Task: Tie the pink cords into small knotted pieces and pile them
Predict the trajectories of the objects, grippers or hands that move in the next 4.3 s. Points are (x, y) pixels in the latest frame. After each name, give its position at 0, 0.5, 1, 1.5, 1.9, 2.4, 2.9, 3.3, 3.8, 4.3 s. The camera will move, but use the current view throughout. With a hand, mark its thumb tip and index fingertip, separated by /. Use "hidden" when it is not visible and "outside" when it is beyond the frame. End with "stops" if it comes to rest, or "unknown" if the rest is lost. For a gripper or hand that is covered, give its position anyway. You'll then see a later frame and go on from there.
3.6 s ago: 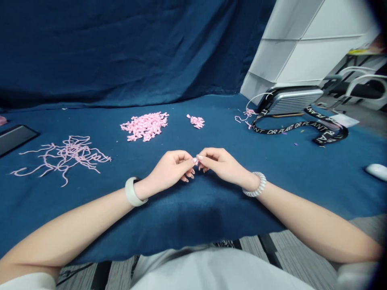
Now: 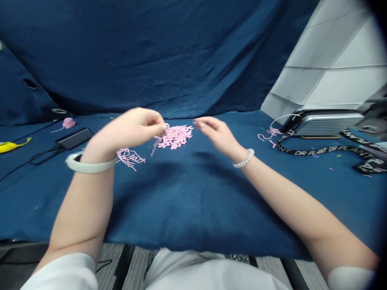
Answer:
pink cord: (158, 139) (200, 170) (218, 164) (202, 159) (201, 164) (217, 147) (225, 153) (213, 189) (209, 192) (209, 192)
left hand: (166, 131)/(162, 135) (201, 161)/(198, 167) (206, 171)/(205, 175) (169, 136)/(174, 142) (174, 143)/(173, 140) (181, 146)/(180, 141) (193, 155)/(190, 155) (208, 169)/(205, 167) (210, 171)/(211, 173) (215, 179)/(215, 182)
right hand: (199, 126)/(194, 124) (200, 175)/(202, 175) (233, 150)/(235, 162) (218, 164)/(228, 175) (228, 182)/(243, 194) (260, 140)/(250, 135) (264, 137)/(262, 134) (224, 158)/(225, 149) (211, 180)/(207, 161) (211, 185)/(209, 155)

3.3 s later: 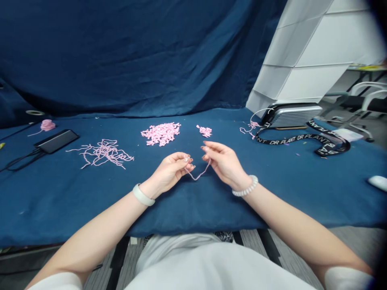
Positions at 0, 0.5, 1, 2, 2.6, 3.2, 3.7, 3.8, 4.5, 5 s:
pink cord: (196, 178) (192, 181) (192, 181) (191, 179) (189, 181) (188, 184) (184, 186) (183, 184) (206, 160) (194, 167)
left hand: (191, 161)/(188, 159) (192, 163)/(194, 165) (197, 169)/(197, 172) (201, 171)/(194, 173) (199, 170)/(197, 177) (200, 171)/(196, 178) (201, 173)/(197, 180) (200, 171)/(197, 177) (196, 169)/(195, 175) (188, 160)/(190, 169)
right hand: (205, 150)/(206, 142) (193, 170)/(189, 154) (193, 175)/(190, 148) (194, 163)/(196, 170) (193, 163)/(196, 168) (193, 165)/(188, 167) (195, 171)/(195, 175) (194, 165)/(195, 169) (219, 138)/(220, 144) (194, 159)/(198, 167)

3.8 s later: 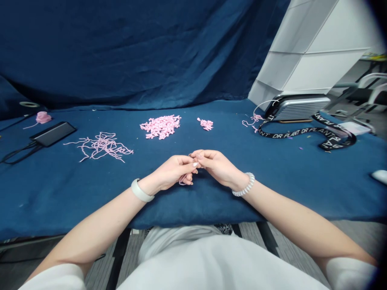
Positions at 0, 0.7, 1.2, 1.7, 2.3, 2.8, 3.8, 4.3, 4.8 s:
pink cord: (184, 178) (207, 154) (195, 161) (196, 161) (198, 162) (198, 166) (194, 169) stops
left hand: (202, 164)/(198, 171) (197, 162)/(196, 169) (189, 153)/(191, 163) (191, 152)/(191, 148) (195, 156)/(194, 153) (198, 156)/(196, 164) (198, 158)/(197, 169) (201, 159)/(198, 168) (203, 160)/(199, 171)
right hand: (195, 158)/(196, 163) (222, 130)/(222, 137) (195, 152)/(199, 160) (202, 146)/(202, 153) (206, 148)/(206, 157) (201, 154)/(202, 160) (197, 157)/(197, 164) stops

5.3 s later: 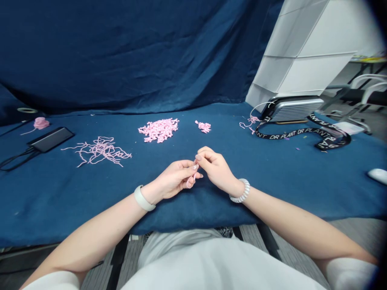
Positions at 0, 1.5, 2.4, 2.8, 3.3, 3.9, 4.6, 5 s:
pink cord: (193, 173) (197, 168) (198, 177) (197, 168) (198, 163) (200, 161) (194, 159) (192, 160)
left hand: (201, 167)/(198, 171) (202, 169)/(197, 176) (205, 177)/(201, 179) (202, 171)/(199, 173) (198, 168)/(200, 168) (195, 167)/(199, 171) (193, 163)/(195, 163) (193, 159)/(192, 161)
right hand: (195, 157)/(197, 167) (196, 159)/(200, 167) (195, 166)/(204, 177) (196, 161)/(204, 173) (200, 154)/(207, 168) (203, 149)/(210, 162) (192, 160)/(196, 165) (193, 157)/(197, 163)

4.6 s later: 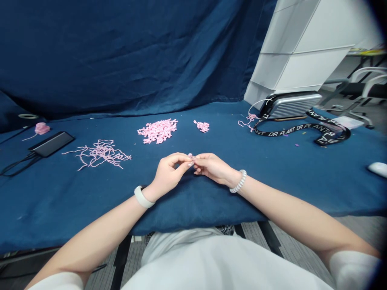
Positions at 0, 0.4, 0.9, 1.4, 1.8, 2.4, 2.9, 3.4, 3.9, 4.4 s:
pink cord: (192, 159) (190, 159) (192, 164) (194, 168) (194, 168) (192, 164) (190, 164) (189, 165) (188, 163) (191, 166)
left hand: (191, 162)/(193, 163) (191, 159)/(190, 161) (196, 167)/(194, 167) (197, 170)/(192, 171) (196, 168)/(192, 170) (194, 163)/(191, 165) (191, 163)/(187, 164) (188, 163)/(188, 163) (190, 161)/(185, 164) (194, 165)/(189, 168)
right hand: (190, 160)/(195, 164) (191, 156)/(196, 162) (191, 161)/(194, 165) (191, 156)/(196, 165) (189, 164)/(194, 171) (193, 159)/(195, 166) (191, 157)/(193, 165) (192, 161)/(193, 166) (195, 163)/(191, 166) (194, 168)/(192, 171)

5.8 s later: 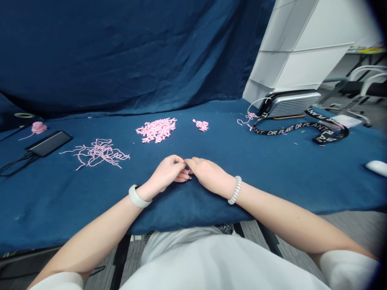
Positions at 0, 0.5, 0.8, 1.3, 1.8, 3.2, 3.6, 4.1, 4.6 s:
pink cord: (187, 167) (189, 166) (188, 161) (189, 157) (189, 159) (187, 156) (186, 154) (187, 160) (192, 159)
left hand: (187, 167)/(185, 165) (181, 157)/(180, 155) (181, 158)/(182, 157) (190, 158)/(187, 156) (190, 159)/(189, 160) (186, 157)/(185, 160) (184, 154)/(182, 158) (188, 160)/(186, 164) (191, 160)/(191, 160)
right hand: (192, 170)/(189, 169) (192, 165)/(190, 167) (192, 160)/(188, 163) (189, 156)/(188, 158) (189, 158)/(187, 159) (191, 158)/(188, 157) (191, 157)/(188, 157) (187, 160)/(191, 167) (189, 159)/(195, 165)

